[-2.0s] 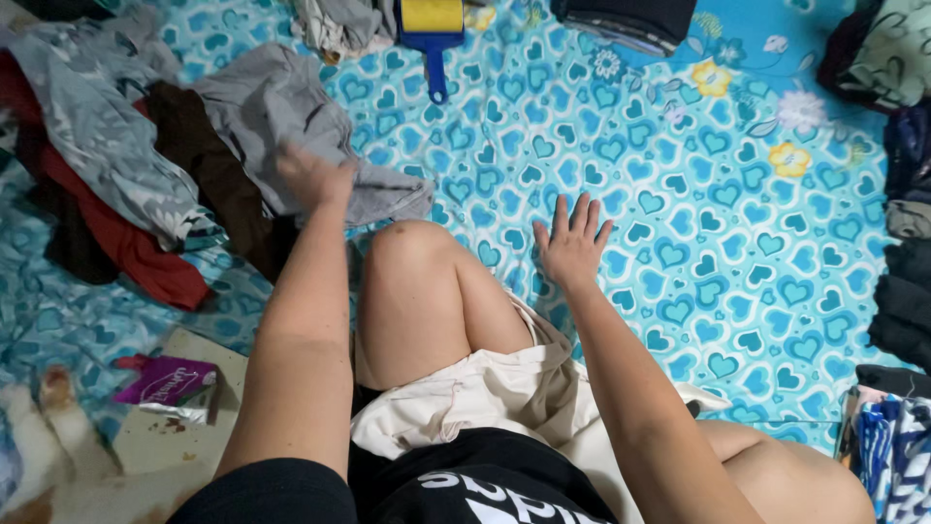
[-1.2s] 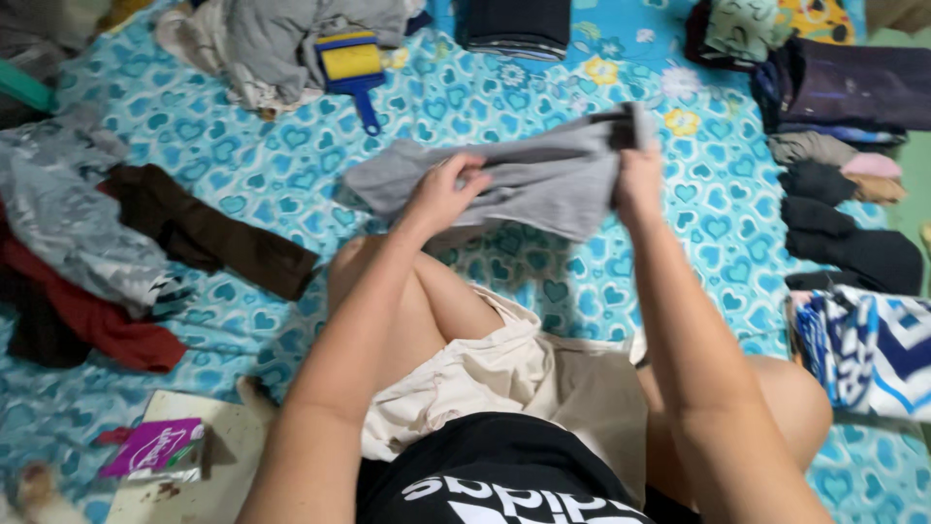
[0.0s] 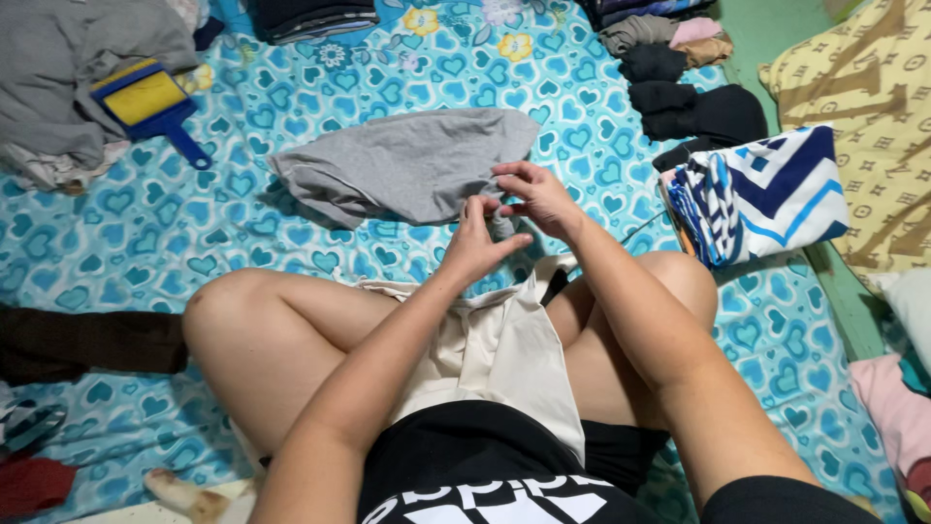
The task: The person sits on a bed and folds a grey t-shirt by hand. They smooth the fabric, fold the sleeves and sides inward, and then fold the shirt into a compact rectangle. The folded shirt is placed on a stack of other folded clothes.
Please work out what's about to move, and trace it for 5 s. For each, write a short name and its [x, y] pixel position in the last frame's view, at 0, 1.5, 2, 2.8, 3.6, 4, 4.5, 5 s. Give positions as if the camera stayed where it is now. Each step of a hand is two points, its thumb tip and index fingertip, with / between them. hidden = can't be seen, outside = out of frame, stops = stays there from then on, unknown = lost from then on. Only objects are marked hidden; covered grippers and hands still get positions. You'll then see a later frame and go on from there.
grey t-shirt: [407, 166] [385, 165] [388, 167] [385, 178] [418, 200] [432, 206] [460, 215] [477, 206]
left hand: [517, 231]/[494, 205] [471, 200]/[424, 175] [471, 192]/[458, 185] [444, 179]/[441, 184] [441, 214]/[433, 198] [375, 192]/[378, 180] [443, 206]/[426, 185] [465, 170]/[464, 151]
right hand: [503, 180]/[495, 172] [470, 188]/[463, 180] [499, 169]/[494, 171] [489, 214]/[485, 211] [509, 180]/[493, 160] [491, 196]/[478, 187] [521, 171]/[504, 149] [523, 165]/[510, 151]

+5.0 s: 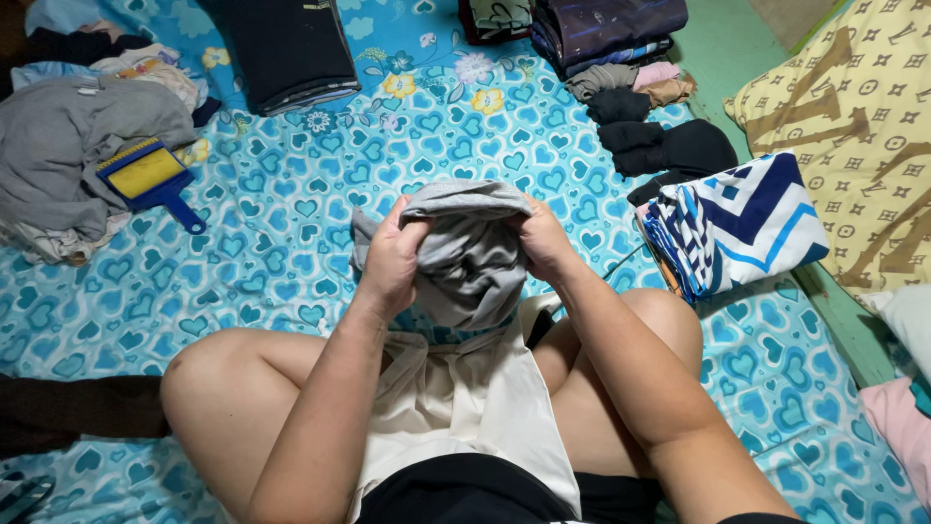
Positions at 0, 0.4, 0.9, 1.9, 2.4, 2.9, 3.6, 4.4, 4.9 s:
grey t-shirt: [457, 250] [425, 273] [436, 263] [434, 269] [436, 264] [441, 252] [418, 251] [420, 261] [425, 254]
left hand: [441, 219]/[439, 202] [379, 217]/[374, 197] [385, 230]/[385, 206] [387, 211]/[424, 213] [384, 260]/[372, 243] [370, 224]/[387, 218] [317, 213]/[331, 211] [373, 227]/[392, 225] [358, 220]/[374, 217]
right hand: [499, 210]/[486, 198] [456, 262]/[445, 228] [468, 236]/[449, 233] [459, 235]/[464, 222] [553, 161]/[541, 169] [572, 159]/[581, 153] [536, 234]/[523, 213] [476, 201]/[469, 210] [478, 207]/[483, 210]

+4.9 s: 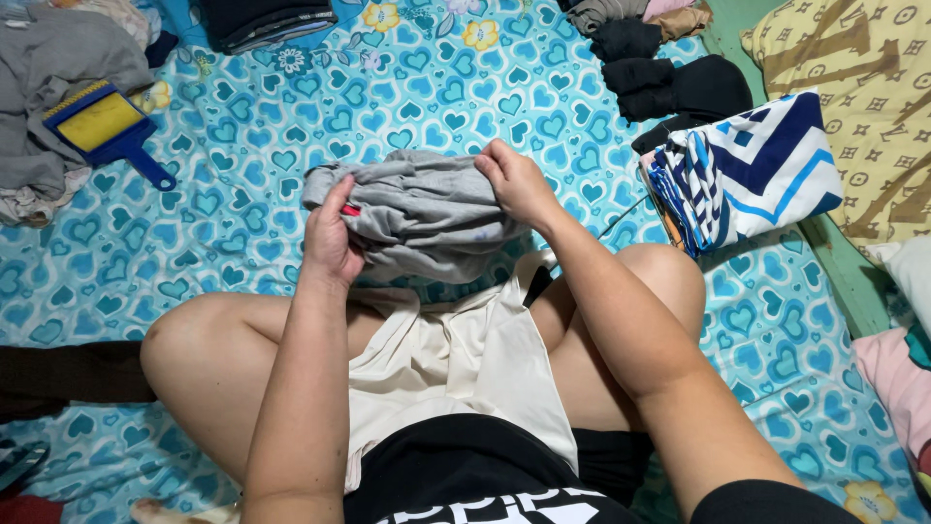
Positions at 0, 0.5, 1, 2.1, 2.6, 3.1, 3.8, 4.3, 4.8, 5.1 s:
grey t-shirt: [422, 214] [422, 227] [410, 218] [419, 221] [441, 206] [432, 216] stops
left hand: [347, 178]/[366, 174] [415, 197]/[413, 182] [367, 183]/[375, 174] [367, 175]/[410, 167] [369, 198]/[361, 181] [382, 234]/[382, 241] [361, 216]/[356, 224] [367, 207]/[395, 217] [349, 209]/[364, 195] [323, 203]/[304, 193]
right hand: [478, 161]/[484, 165] [433, 201]/[438, 196] [433, 222]/[436, 213] [450, 182]/[456, 189] [603, 96]/[601, 102] [524, 177]/[544, 140] [558, 142]/[557, 128] [556, 139]/[554, 126] [557, 135]/[560, 128] [561, 125]/[568, 118]

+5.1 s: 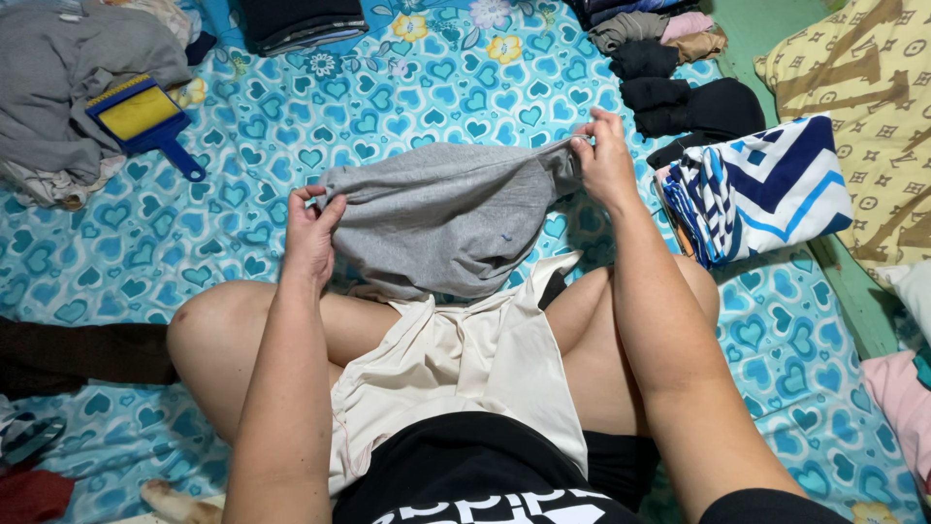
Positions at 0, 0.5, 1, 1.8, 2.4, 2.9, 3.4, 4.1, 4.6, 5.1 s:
grey t-shirt: [444, 215] [442, 213] [431, 220] [429, 220] [427, 216] [437, 198] [438, 176] [449, 201] [421, 171] [438, 179]
left hand: [340, 203]/[322, 192] [300, 189]/[308, 191] [312, 218]/[305, 197] [305, 209]/[296, 198] [304, 209]/[293, 194] [229, 153]/[225, 152] [221, 123]/[232, 121] [264, 120]/[259, 121] [256, 96]/[252, 94] [443, 102]/[425, 82]
right hand: [574, 139]/[581, 133] [580, 139]/[585, 137] [569, 163]/[565, 154] [558, 169]/[583, 151] [561, 162]/[570, 158] [620, 130]/[624, 113] [771, 95]/[768, 69] [526, 26]/[529, 17] [470, 24]/[472, 13] [542, 93]/[546, 97]

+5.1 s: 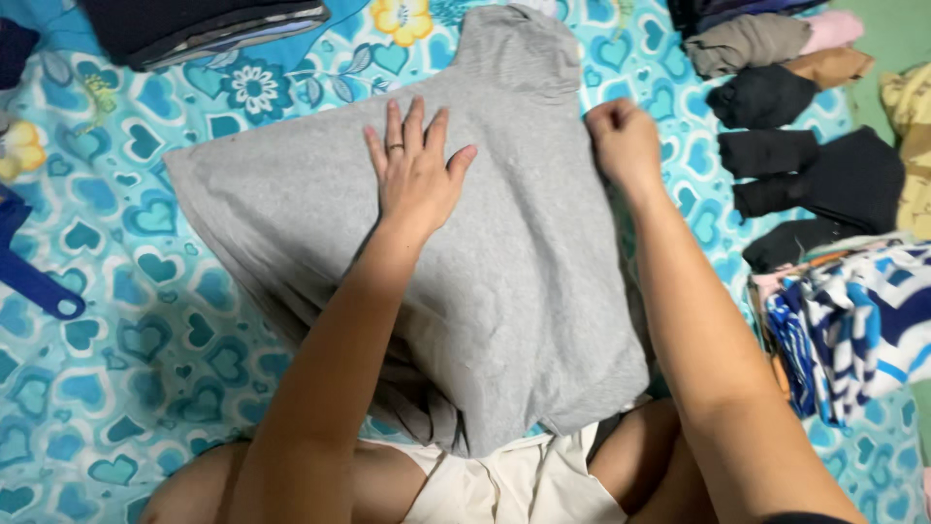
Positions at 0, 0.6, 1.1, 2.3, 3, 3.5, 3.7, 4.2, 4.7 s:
grey t-shirt: [458, 240] [470, 230] [481, 232] [499, 227] [502, 229] [501, 226] [484, 223] [475, 228] [472, 226]
left hand: [472, 152]/[442, 111] [487, 151]/[462, 110] [487, 153]/[463, 111] [641, 115]/[618, 120] [628, 98]/[610, 89] [619, 122]/[586, 94] [560, 96]/[551, 60] [534, 44]/[496, 50] [547, 71]/[497, 52]
right hand: [596, 115]/[598, 117] [570, 194]/[572, 163] [605, 161]/[612, 154] [643, 165]/[645, 142] [649, 158]/[649, 144] [640, 146]/[645, 139] [630, 150]/[634, 143] stops

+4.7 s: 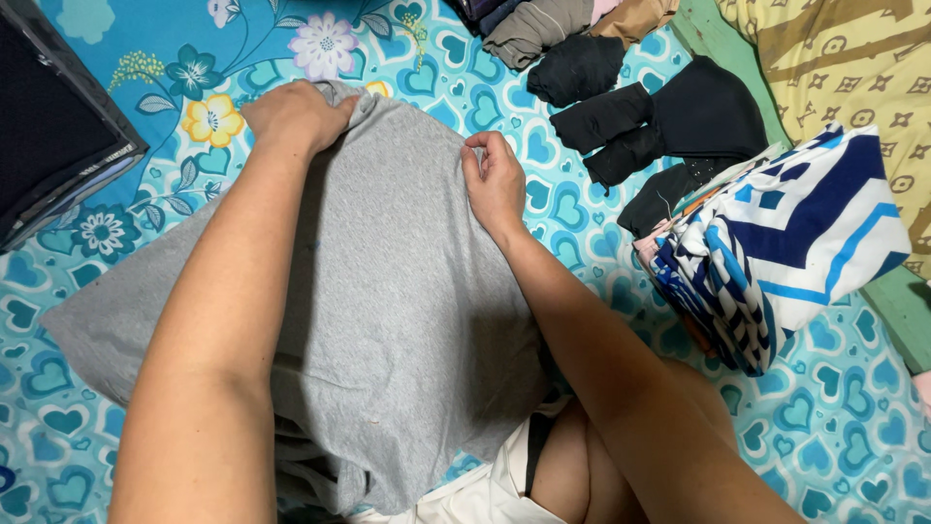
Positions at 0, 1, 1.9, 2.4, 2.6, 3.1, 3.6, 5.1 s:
grey t-shirt: [335, 291] [337, 268] [324, 300] [323, 350] [320, 341] [302, 377] [319, 384] [307, 428]
left hand: [354, 100]/[298, 101] [292, 20]/[283, 22] [294, 220]/[244, 181] [206, 375]/[160, 344] [130, 448]/[124, 447] [282, 479]/[278, 455] [268, 477]/[270, 450] [224, 459]/[234, 452]
right hand: [464, 152]/[471, 147] [465, 146]/[472, 136] [370, 202]/[381, 141] [373, 256]/[401, 199] [374, 303]/[397, 246] [355, 518]/[323, 501] [355, 498]/[337, 495] outside

